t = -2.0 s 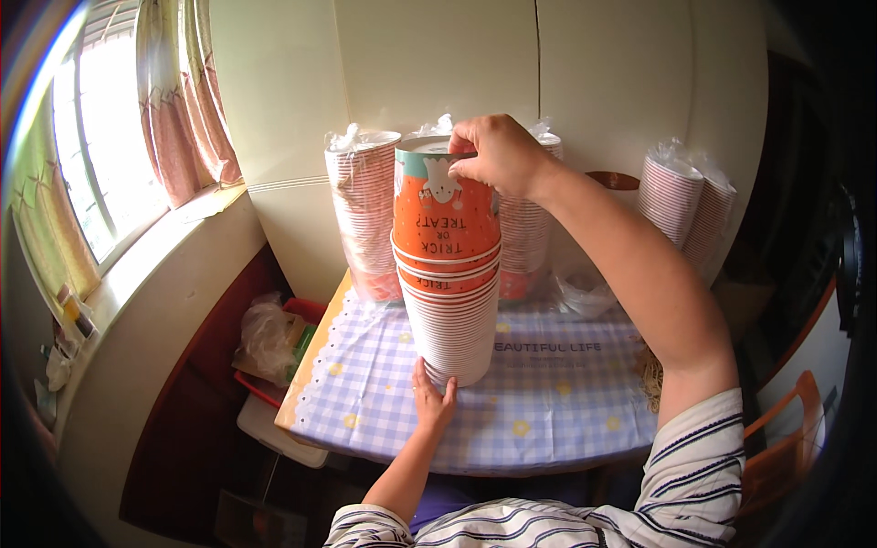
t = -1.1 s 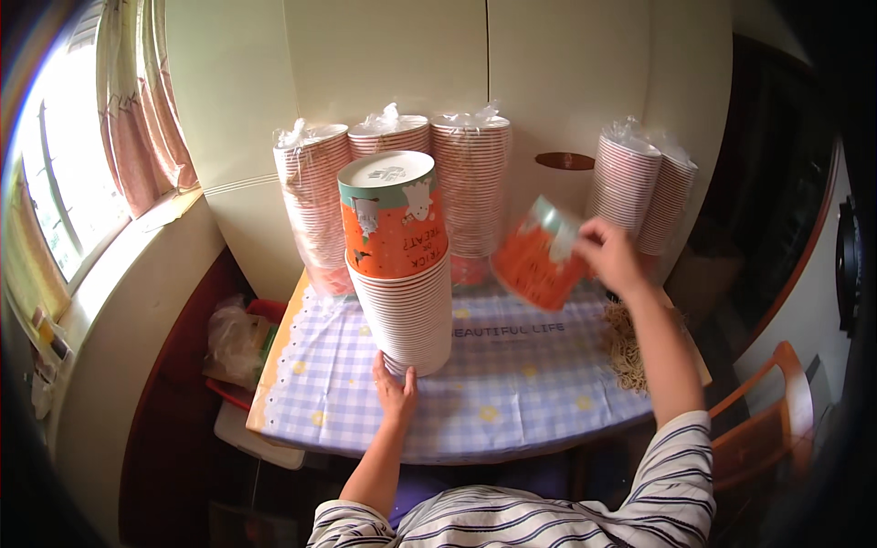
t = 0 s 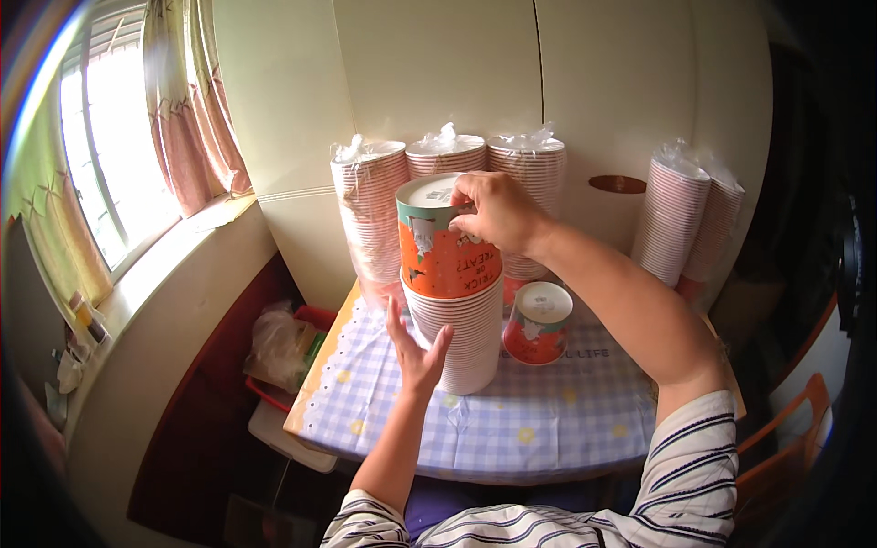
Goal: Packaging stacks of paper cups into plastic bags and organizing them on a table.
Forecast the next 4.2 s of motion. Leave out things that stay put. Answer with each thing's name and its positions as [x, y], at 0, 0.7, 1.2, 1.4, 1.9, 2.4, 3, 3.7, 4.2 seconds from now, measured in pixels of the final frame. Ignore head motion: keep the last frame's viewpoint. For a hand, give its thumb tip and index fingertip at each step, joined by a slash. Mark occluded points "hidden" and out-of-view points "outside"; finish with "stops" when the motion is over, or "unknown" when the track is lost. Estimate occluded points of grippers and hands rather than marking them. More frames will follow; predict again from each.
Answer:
tall stack of nested paper cups: [459, 333] [467, 336] [503, 316] [503, 316] [503, 316] [503, 316] [503, 316] [503, 316] [451, 300]
orange Halloween paper cup: [448, 240] [445, 203] [490, 137] [489, 140] [541, 88] [682, 317] [639, 327] [634, 322] [619, 329]
orange Halloween paper cup: hidden [452, 275] [467, 222] [475, 229] [591, 185] [610, 291] [584, 330] [602, 346] [602, 346]
orange Halloween paper cup: hidden hidden hidden hidden hidden [487, 246] [487, 246] [487, 246] [437, 247]
left hand: [452, 327]/[392, 299] [450, 277]/[382, 251] [457, 260]/[397, 228] [469, 255]/[397, 206] [517, 204]/[433, 97] [614, 323]/[554, 266] [593, 349]/[546, 309] [482, 240]/[454, 197] [442, 252]/[436, 211]
right hand: [454, 224]/[459, 204] [449, 167]/[456, 158] [529, 105]/[536, 96] [533, 111]/[541, 100] [618, 73]/[625, 66] [711, 321]/[718, 314] [643, 334]/[642, 333] [631, 331]/[632, 326] [621, 329]/[625, 324]

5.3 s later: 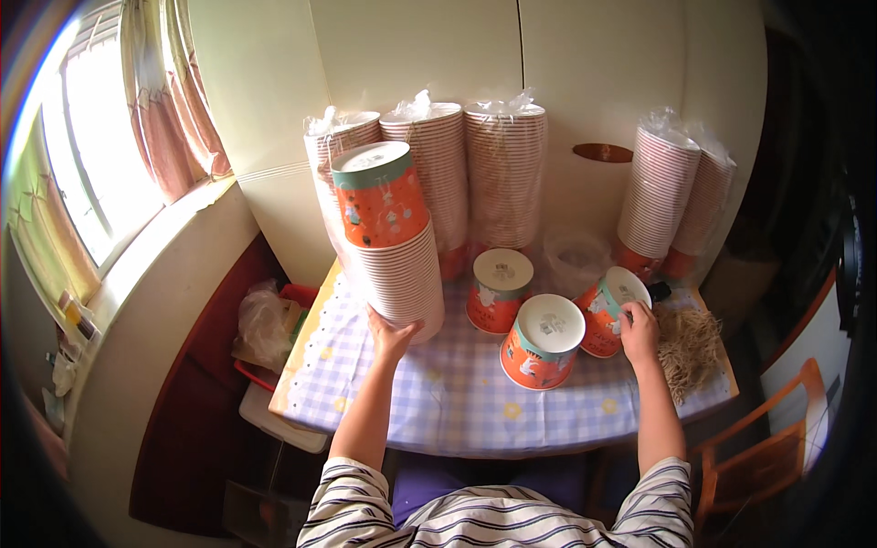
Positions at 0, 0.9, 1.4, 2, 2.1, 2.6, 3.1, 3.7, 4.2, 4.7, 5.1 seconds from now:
orange Halloween paper cup: [499, 290] [499, 290] [493, 290] [488, 289] [487, 290] [483, 294] [482, 295] [480, 295] [479, 303] stops
orange Halloween paper cup: [610, 312] [629, 311] [615, 305] [628, 289] [631, 306] [635, 292] [632, 290] [615, 304] stops
orange Halloween paper cup: [543, 342] [560, 305] [551, 307] stops
left hand: [422, 325]/[368, 299] [550, 322]/[535, 265] [524, 328]/[514, 300] [516, 322]/[510, 297] [517, 322]/[510, 298] [514, 323]/[508, 298] [513, 321]/[508, 300] [509, 321]/[506, 299] [510, 327]/[506, 303] [485, 339]/[479, 314] [465, 374]/[461, 354]
right hand: [622, 314]/[625, 309] [633, 316]/[635, 311] [618, 305]/[619, 304] [657, 280]/[661, 280] [656, 295]/[660, 295] [645, 293]/[647, 289] [658, 277]/[662, 276] [637, 349]/[644, 340] [651, 349]/[654, 341] [622, 307]/[628, 304] [614, 314]/[620, 304]

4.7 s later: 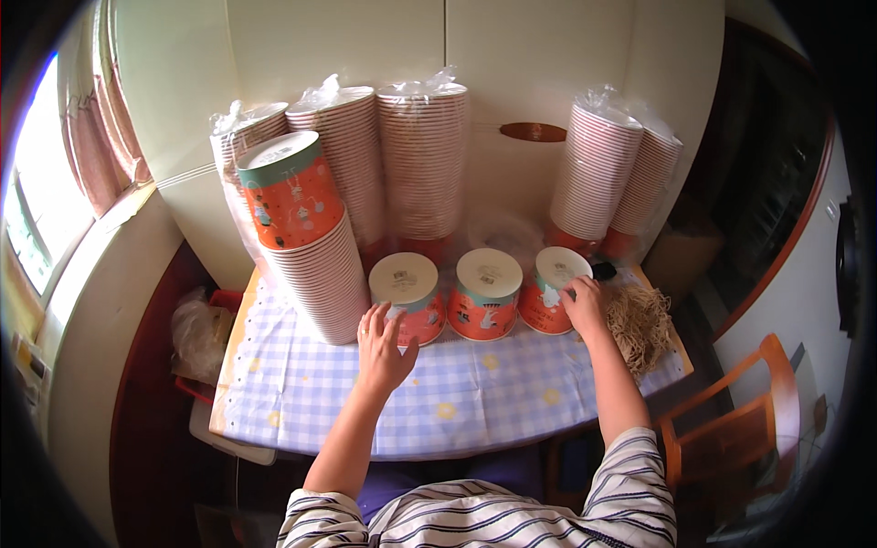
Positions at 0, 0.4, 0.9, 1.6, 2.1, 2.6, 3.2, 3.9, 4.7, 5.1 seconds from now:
orange Halloween paper cup: [555, 290] [552, 291] [501, 326] stops
orange Halloween paper cup: [290, 192] [290, 192] [290, 192] [286, 197] [282, 184] [256, 104] [463, 163] [431, 253] stops
orange Halloween paper cup: hidden hidden hidden hidden hidden [198, 178] [198, 178] [198, 178] [549, 148] [546, 243]
left hand: [413, 338]/[403, 312] [397, 375]/[390, 356] [391, 383]/[388, 369] stops
right hand: [561, 292]/[567, 289] [552, 302]/[558, 291] [366, 196]/[372, 176] [276, 180]/[280, 155] [277, 165]/[281, 145] [276, 74]/[286, 53] [499, 164]/[514, 144] [321, 161]/[335, 118] [581, 153]/[592, 140] [547, 237]/[553, 227]

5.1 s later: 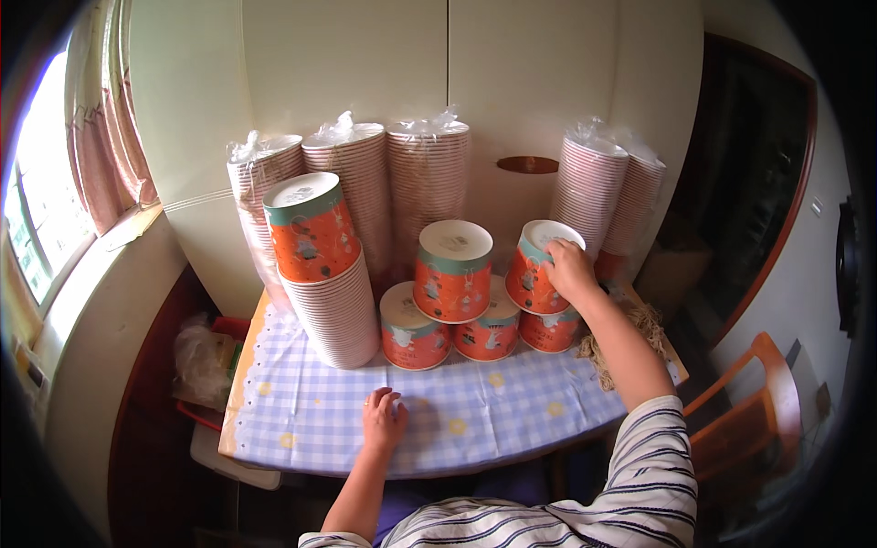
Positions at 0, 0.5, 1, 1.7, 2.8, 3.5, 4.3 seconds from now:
orange Halloween paper cup: [545, 267] [544, 245] stops
orange Halloween paper cup: [312, 227] [312, 227] [309, 230] [298, 166] [519, 205] stops
orange Halloween paper cup: hidden hidden hidden [302, 237] [302, 237] [301, 223] [466, 372]
right hand: [545, 262]/[550, 253] [363, 207]/[367, 174] [303, 192]/[306, 167] [309, 148]/[316, 126] [369, 202]/[374, 171] [311, 194]/[314, 183] [530, 369]/[519, 366]

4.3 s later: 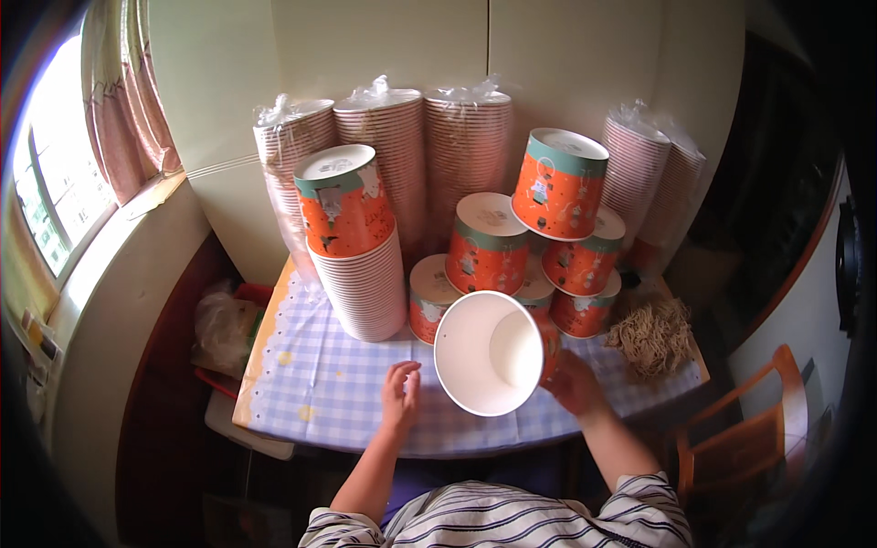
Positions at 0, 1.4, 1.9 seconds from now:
orange Halloween paper cup: [496, 352] [493, 377] [492, 378]
left hand: [417, 372]/[420, 365] [441, 393]/[443, 383] [439, 394]/[441, 387]
right hand: [561, 355]/[550, 350] [622, 367]/[621, 367] [606, 361]/[607, 359]

